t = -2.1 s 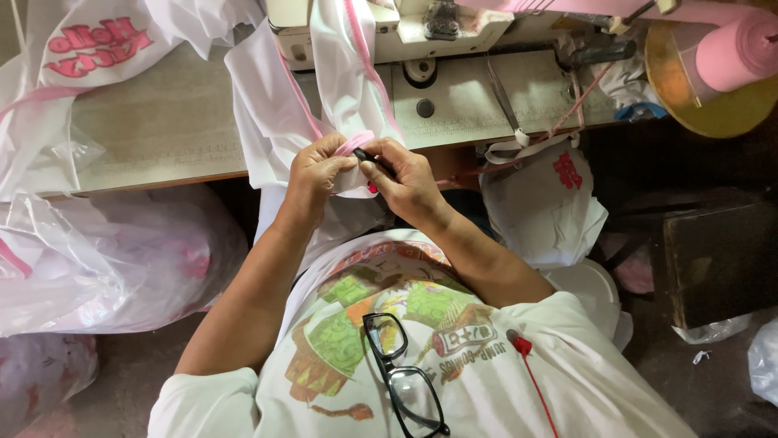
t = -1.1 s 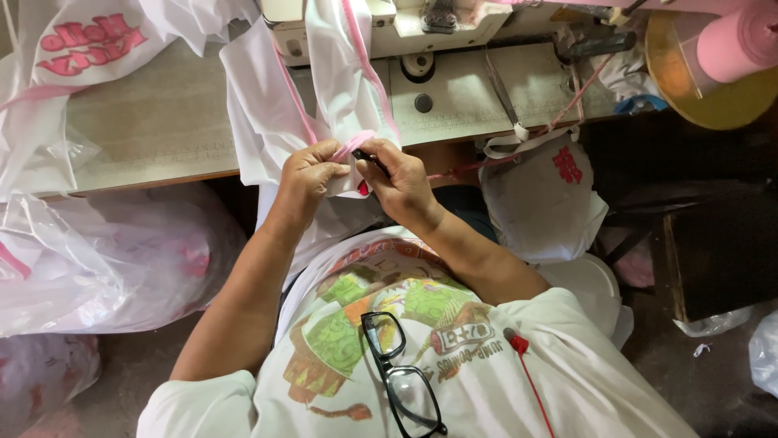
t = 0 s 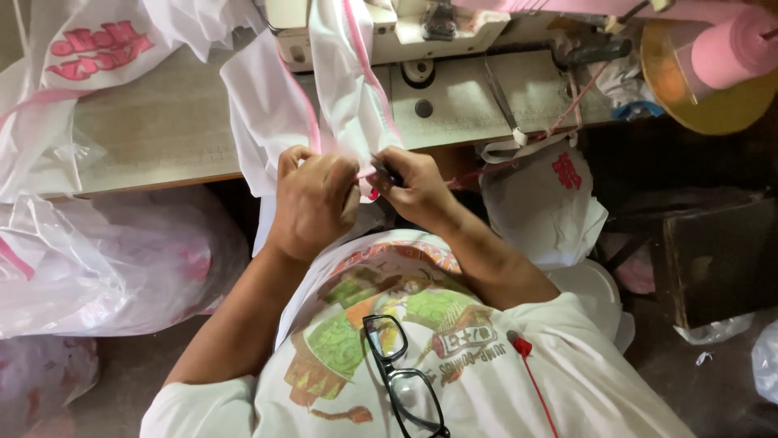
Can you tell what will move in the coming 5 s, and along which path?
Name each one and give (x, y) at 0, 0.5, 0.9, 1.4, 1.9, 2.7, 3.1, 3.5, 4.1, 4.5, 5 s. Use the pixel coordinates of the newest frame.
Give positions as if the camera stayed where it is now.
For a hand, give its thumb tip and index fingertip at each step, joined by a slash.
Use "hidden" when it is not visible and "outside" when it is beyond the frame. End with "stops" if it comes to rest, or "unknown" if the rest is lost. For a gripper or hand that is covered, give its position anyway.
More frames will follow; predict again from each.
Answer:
thread snips with dark blue handles: (387, 173) (400, 185) (403, 196) (400, 203) (413, 205) (417, 193) (418, 190) (426, 181) (379, 168) (380, 157) (378, 155)
white Hello Kitty fabric piece with pink trim: (331, 122) (330, 133) (334, 139) (334, 139) (333, 139) (342, 136) (342, 140) (344, 141) (336, 121) stops
left hand: (352, 181)/(349, 181) (372, 183)/(365, 183) (360, 175)/(363, 178) (376, 189)/(366, 191) (368, 206)/(364, 182) (389, 185)/(379, 192) (370, 177)/(378, 182) (372, 174)/(377, 177) (346, 150)/(349, 148) (354, 154)/(354, 151) (359, 157)/(357, 155)
right hand: (372, 175)/(372, 172) (375, 176)/(377, 185) (376, 185)/(379, 191) (372, 190)/(376, 190) (388, 192)/(392, 188) (393, 186)/(394, 189) (390, 188)/(394, 189) (403, 180)/(405, 183) (375, 173)/(375, 159) (370, 158)/(369, 151) (366, 154)/(368, 147)

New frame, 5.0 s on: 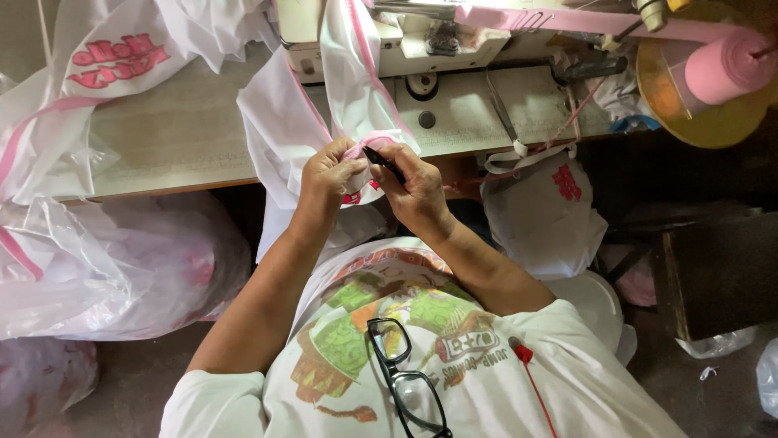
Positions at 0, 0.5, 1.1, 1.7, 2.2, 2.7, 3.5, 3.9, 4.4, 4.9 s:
thread snips with dark blue handles: (383, 163) (382, 166) (381, 165) (392, 157) (390, 177) (396, 179) (399, 180) (397, 183) (407, 181) (438, 180)
white Hello Kitty fabric piece with pink trim: (343, 128) (341, 127) (339, 130) (340, 132) (338, 131) (339, 134) (341, 137) (341, 135) (351, 144) (344, 147)
left hand: (364, 164)/(363, 163) (361, 164)/(361, 164) (356, 165)/(358, 164) (351, 172)/(352, 169) (359, 185)/(359, 185) (377, 178)/(369, 180) (376, 178)/(372, 180) (360, 167)/(362, 173) (332, 170)/(325, 172) (0, 253)/(7, 247)
right hand: (371, 162)/(373, 155) (368, 165)/(369, 156) (372, 163)/(370, 157) (381, 156)/(382, 143) (371, 178)/(368, 168) (378, 174)/(377, 181) (383, 176)/(381, 182) (378, 179)/(382, 185) (389, 173)/(389, 184) (425, 175)/(425, 183)

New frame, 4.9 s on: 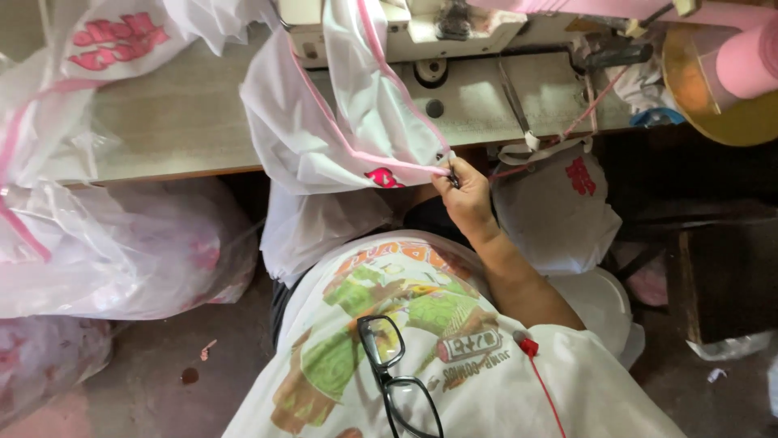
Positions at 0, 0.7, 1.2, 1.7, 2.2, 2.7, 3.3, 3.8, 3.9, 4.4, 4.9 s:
thread snips with dark blue handles: (451, 176) (445, 200) (440, 195) (349, 153) (303, 75) (273, 71) (315, 119) (315, 116) (319, 111) (318, 109) (385, 110)
white Hello Kitty fabric piece with pink trim: (355, 140) (365, 148) (369, 147) (371, 113) (353, 155) (345, 161) (357, 157) (328, 161) (325, 161) (324, 166) (359, 163)
left hand: (13, 239)/(19, 233) (236, 181)/(239, 157) unknown
right hand: (438, 171)/(437, 180) (428, 194)/(430, 203) (423, 199)/(422, 186) (335, 172)/(340, 169) (312, 88)/(305, 69) (281, 86)/(279, 71) (294, 132)/(299, 135) (295, 133)/(303, 134) (298, 130)/(308, 129) (296, 126)/(309, 125) (318, 122)/(310, 108)

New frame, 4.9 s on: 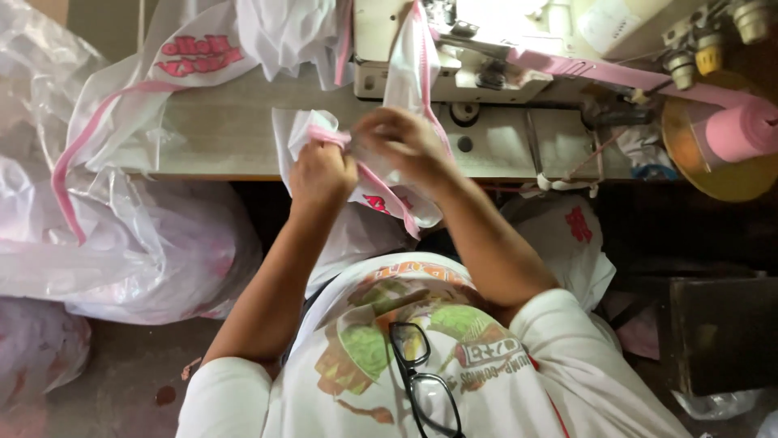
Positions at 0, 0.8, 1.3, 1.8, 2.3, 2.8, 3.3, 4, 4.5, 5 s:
thread snips with dark blue handles: (420, 135) (504, 148) stops
white Hello Kitty fabric piece with pink trim: (383, 183) (391, 177) (370, 151) (370, 115) (389, 111) stops
bunch of white Hello Kitty fabric pieces: (249, 43) (249, 43) (249, 43) (249, 43) (249, 43) (249, 43) (249, 43) outside (78, 55) (104, 79)
pink fabric scrap: hidden hidden hidden hidden (467, 84) outside hidden hidden hidden hidden
left hand: (344, 158)/(335, 156) (321, 168)/(326, 147) (247, 191)/(248, 169) unknown
right hand: (367, 136)/(361, 123) (327, 161)/(329, 158) (399, 85)/(401, 83) (313, 15)/outside (472, 104)/(446, 104) (566, 207)/(561, 224) (499, 232)/(501, 223) (488, 258)/(491, 253) (498, 234)/(501, 225) (478, 223)/(478, 219)

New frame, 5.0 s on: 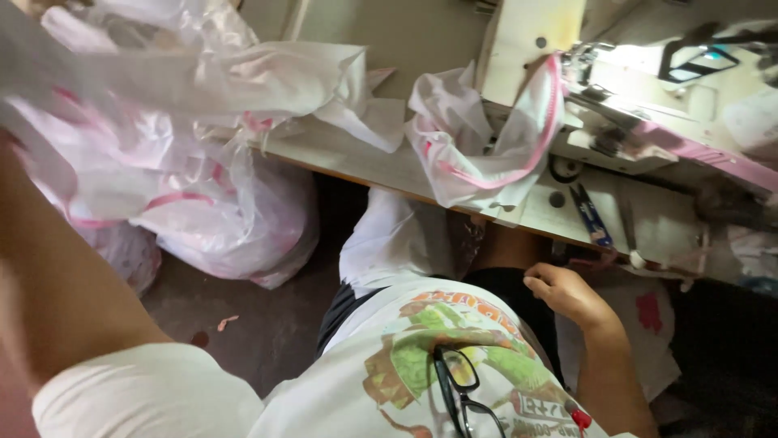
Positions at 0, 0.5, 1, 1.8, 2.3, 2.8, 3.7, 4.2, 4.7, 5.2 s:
thread snips with dark blue handles: (591, 217) (583, 205) (589, 207) (573, 160) (614, 190) (643, 213) (660, 226) stops
white Hello Kitty fabric piece with pink trim: (477, 156) (477, 156) (461, 142) (402, 46) (402, 67) (423, 138) (441, 149) (468, 114) (440, 170) (445, 117)
bunch of white Hello Kitty fabric pieces: (223, 61) (239, 92) (240, 74) stops
right hand: (528, 278)/(528, 274) (572, 213)/(575, 211) (593, 219)/(590, 216) (563, 164)/(571, 142) (507, 103)/(527, 81) (634, 217)/(650, 212) (477, 182)/(470, 161) (533, 151)/(541, 153) (463, 156)/(464, 153) (504, 126)/(505, 121)

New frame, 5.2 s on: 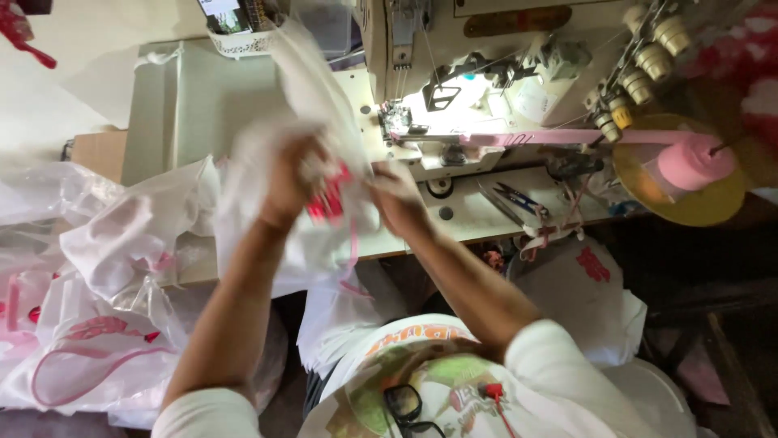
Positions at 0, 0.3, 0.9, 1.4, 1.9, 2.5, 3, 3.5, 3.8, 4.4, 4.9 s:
white Hello Kitty fabric piece with pink trim: (314, 195) (350, 238) (361, 238) (351, 240) (347, 238) (361, 240) (364, 223) (372, 186) (356, 182) (346, 152) (351, 156)
left hand: (309, 148)/(306, 142) (368, 172)/(376, 159) (376, 178)/(384, 159) (391, 187)/(389, 156) (401, 173)/(393, 145) (388, 175)/(394, 159) (392, 167)/(398, 149) (362, 243)/(368, 237) (346, 159)/(335, 148) (385, 169)/(382, 147) (367, 129)/(355, 102)
right hand: (366, 181)/(366, 177) (391, 244)/(390, 241) (389, 193)/(388, 192) (380, 200)/(375, 203) (392, 200)/(387, 196) (391, 181)/(388, 185) (395, 222)/(392, 222) (403, 193)/(405, 198) (393, 183)/(394, 182) (388, 173)/(390, 178) (381, 191)/(383, 202)

